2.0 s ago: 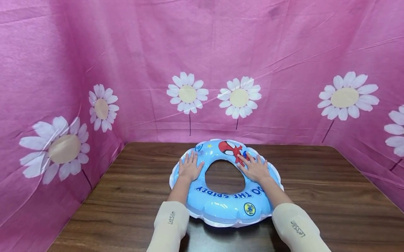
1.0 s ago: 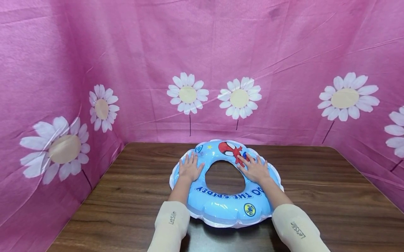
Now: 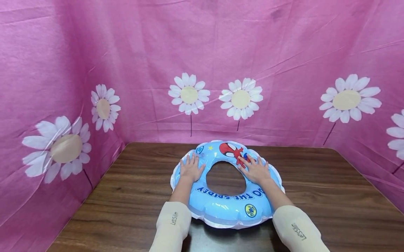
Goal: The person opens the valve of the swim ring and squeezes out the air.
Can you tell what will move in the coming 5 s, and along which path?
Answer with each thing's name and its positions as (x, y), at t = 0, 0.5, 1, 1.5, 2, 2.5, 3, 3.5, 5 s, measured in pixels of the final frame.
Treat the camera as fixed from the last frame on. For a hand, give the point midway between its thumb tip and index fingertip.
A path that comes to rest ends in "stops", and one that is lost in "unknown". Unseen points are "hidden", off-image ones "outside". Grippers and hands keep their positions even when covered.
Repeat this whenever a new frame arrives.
blue Spider-Man swim ring: (227, 184) (226, 184) (227, 184) (226, 187) (227, 189) (227, 191) (227, 188) (227, 193) (225, 194)

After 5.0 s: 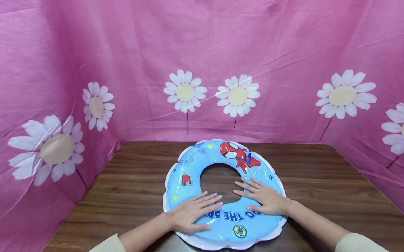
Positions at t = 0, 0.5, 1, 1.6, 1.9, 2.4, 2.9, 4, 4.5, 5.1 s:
left hand: (221, 218) (214, 200) (214, 197) unknown

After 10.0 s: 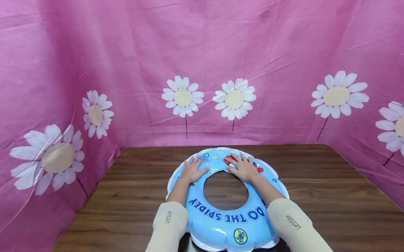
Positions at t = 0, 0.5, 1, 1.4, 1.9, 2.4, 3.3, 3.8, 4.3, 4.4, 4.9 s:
left hand: (209, 163) (207, 151) (236, 229) unknown
right hand: (230, 163) (235, 164) (239, 217) (238, 218) (246, 206) (249, 195) (243, 159) (236, 164) unknown

